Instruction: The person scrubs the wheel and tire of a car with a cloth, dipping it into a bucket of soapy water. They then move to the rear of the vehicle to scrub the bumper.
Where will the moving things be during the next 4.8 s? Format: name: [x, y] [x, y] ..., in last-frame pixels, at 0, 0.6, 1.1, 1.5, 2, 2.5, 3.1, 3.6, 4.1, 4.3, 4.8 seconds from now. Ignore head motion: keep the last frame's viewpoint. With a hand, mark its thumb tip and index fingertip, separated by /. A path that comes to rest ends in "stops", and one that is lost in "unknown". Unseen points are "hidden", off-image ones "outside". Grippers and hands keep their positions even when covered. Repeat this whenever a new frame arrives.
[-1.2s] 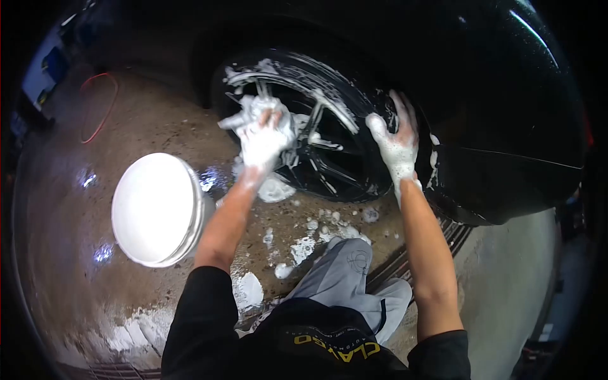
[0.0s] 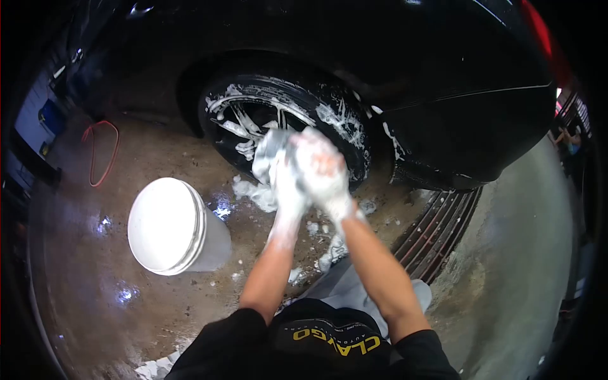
soapy gray cloth: [280, 154] [297, 127] [316, 150] [317, 151] [274, 172] [298, 122] [273, 168] [293, 148] [338, 174] [335, 169] [333, 171]
left hand: [306, 164]/[293, 151] [292, 129]/[303, 124] [313, 149]/[307, 146] [319, 159]/[313, 147] [272, 171]/[278, 162] [318, 130]/[316, 122] [268, 161]/[276, 161] [298, 139]/[301, 149] [340, 184]/[329, 166] [347, 183]/[335, 165] [345, 181]/[336, 169]
right hand: [295, 159]/[293, 144] [322, 105]/[331, 82] [322, 104]/[334, 83] [322, 106]/[334, 84] [322, 107]/[337, 86] [321, 108]/[336, 88] [322, 104]/[338, 83] stops

